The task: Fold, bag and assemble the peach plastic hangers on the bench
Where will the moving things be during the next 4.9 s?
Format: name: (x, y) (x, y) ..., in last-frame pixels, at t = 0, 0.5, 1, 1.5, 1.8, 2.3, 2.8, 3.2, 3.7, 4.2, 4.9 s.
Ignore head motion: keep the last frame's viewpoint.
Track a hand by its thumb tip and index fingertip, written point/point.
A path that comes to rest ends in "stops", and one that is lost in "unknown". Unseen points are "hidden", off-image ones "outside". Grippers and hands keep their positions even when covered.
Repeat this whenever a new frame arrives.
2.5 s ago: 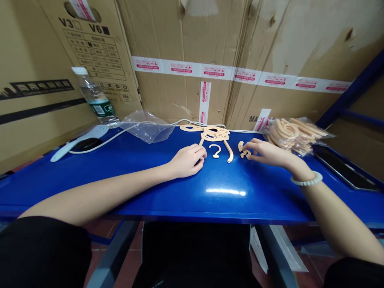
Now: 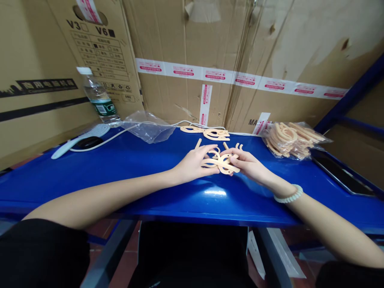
peach folding hanger: (218, 162) (213, 160) (211, 150) (215, 168) (211, 176) (204, 187) (204, 190) (200, 175) (201, 170) (205, 171) (207, 163)
short peach hanger extension: hidden hidden hidden hidden (241, 149) (242, 163) (243, 184) (259, 134) (248, 152) stops
left hand: (219, 169)/(220, 150) (212, 150)/(212, 157) (204, 138)/(203, 148) (222, 160)/(224, 171) (224, 168)/(219, 169) (217, 169)/(214, 177) (217, 171)/(211, 178) (220, 161)/(214, 173) (215, 151)/(215, 160) (213, 154)/(218, 156) (211, 152)/(208, 161)
right hand: (226, 157)/(220, 157) (222, 166)/(224, 168) (230, 150)/(234, 156) (228, 159)/(231, 156) (225, 164)/(225, 160) (223, 170)/(221, 171) (224, 177)/(223, 181) (245, 141)/(244, 144) (245, 150)/(242, 146) (222, 177)/(214, 171) (218, 172)/(217, 173)

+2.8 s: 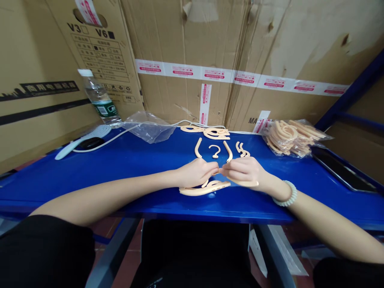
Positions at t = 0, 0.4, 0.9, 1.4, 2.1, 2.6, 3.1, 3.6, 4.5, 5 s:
peach folding hanger: (205, 188) (201, 174) (202, 169) (206, 170) (207, 161) (204, 157) (203, 158) (204, 159) (205, 159) (207, 160)
short peach hanger extension: (243, 182) (259, 132) (248, 151) (245, 150) (245, 150) hidden hidden hidden hidden hidden
curved peach hanger arm: hidden hidden hidden hidden hidden (241, 148) (253, 144) (230, 149) stops
left hand: (217, 169)/(212, 177) (220, 160)/(215, 172) (215, 150)/(216, 159) (213, 152)/(219, 155) (211, 150)/(208, 159) (207, 146)/(205, 155) (202, 148)/(203, 156) (203, 150)/(205, 157) (205, 150)/(206, 158) (209, 154)/(210, 159)
right hand: (225, 175)/(223, 179) (245, 140)/(244, 142) (245, 149)/(242, 145) (222, 175)/(214, 169) (219, 170)/(217, 172) (221, 164)/(223, 168) (234, 152)/(232, 154) (236, 154)/(232, 158) (231, 163)/(225, 161) (226, 159)/(224, 154)

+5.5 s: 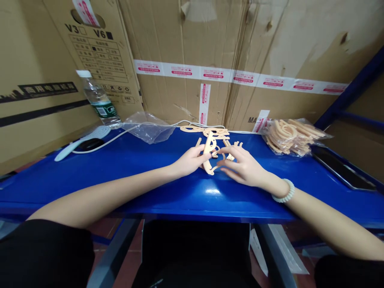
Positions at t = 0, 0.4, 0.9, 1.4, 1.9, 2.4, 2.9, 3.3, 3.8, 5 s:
peach folding hanger: (208, 154) (209, 151) (208, 151) (204, 161) (204, 165) (202, 167) (197, 167) (198, 163) (206, 162) (201, 154)
short peach hanger extension: hidden (231, 158) (230, 147) (227, 157) (235, 178) (234, 181) (240, 158) (240, 147) stops
left hand: (215, 155)/(216, 152) (213, 151)/(216, 152) (207, 149)/(210, 147) (208, 155)/(211, 150) (210, 160)/(209, 160) (205, 161)/(208, 162) (208, 153)/(205, 159) (206, 147)/(206, 156) (204, 142)/(202, 148) (217, 171)/(211, 171)
right hand: (222, 169)/(218, 165) (226, 161)/(217, 148) (228, 150)/(227, 144) (222, 158)/(220, 160) (219, 163)/(217, 172) (218, 167)/(223, 176) (234, 145)/(231, 152) (242, 148)/(237, 150) (238, 149)/(229, 143) (217, 177)/(222, 174)

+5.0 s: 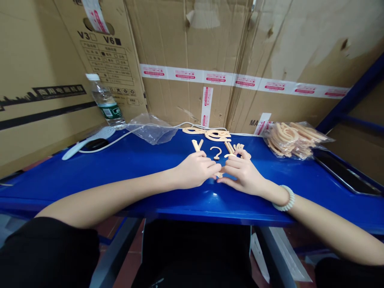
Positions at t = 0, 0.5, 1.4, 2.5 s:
peach folding hanger: (203, 156) (193, 140) (198, 154) (197, 154)
left hand: (218, 173)/(212, 173) (211, 161)/(209, 160) (199, 162)/(202, 153) (202, 159)/(204, 153)
right hand: (218, 179)/(223, 176) (223, 163)/(223, 162) (237, 153)/(233, 147) (243, 162)/(238, 153)

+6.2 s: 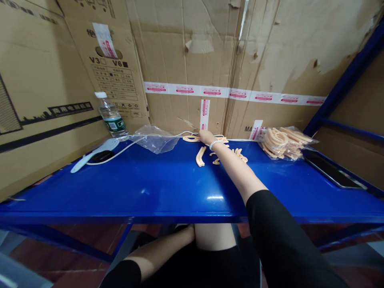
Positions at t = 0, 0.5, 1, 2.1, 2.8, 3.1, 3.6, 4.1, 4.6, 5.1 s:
peach folding hanger: (192, 138) (192, 135) (214, 142) (214, 156) (210, 178) (207, 186) (208, 189) (207, 184) (207, 177) (210, 174)
short peach hanger extension: hidden hidden hidden hidden (236, 158) (237, 160) (237, 171) (256, 147) (247, 154) (247, 158)
right hand: (195, 138)/(197, 135) (193, 128)/(195, 129) (222, 139)/(221, 135) (230, 157)/(234, 157) (222, 170)/(222, 165) (222, 172)/(221, 171) (227, 171)/(221, 176) (240, 149)/(236, 152) (246, 157)/(243, 153) (235, 157)/(228, 148)

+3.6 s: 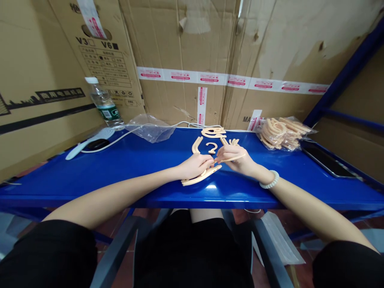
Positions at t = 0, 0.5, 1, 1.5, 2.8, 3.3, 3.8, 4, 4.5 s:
peach folding hanger: (202, 175) (202, 170) (201, 164) (205, 161) (203, 153) (199, 152) stops
short peach hanger extension: (232, 158) (252, 134) (244, 145) (243, 146) (243, 146) (243, 146) hidden hidden hidden
left hand: (214, 160)/(209, 170) (217, 156)/(213, 166) (212, 150)/(213, 150) (207, 148)/(212, 145) (206, 144)/(204, 149) (199, 144)/(199, 150) stops
right hand: (222, 159)/(216, 164) (235, 137)/(232, 140) (244, 148)/(241, 143) (231, 146)/(225, 137) (213, 163)/(215, 168) (219, 157)/(218, 159) (225, 146)/(222, 146) (222, 149)/(220, 149) (220, 153)/(218, 151)

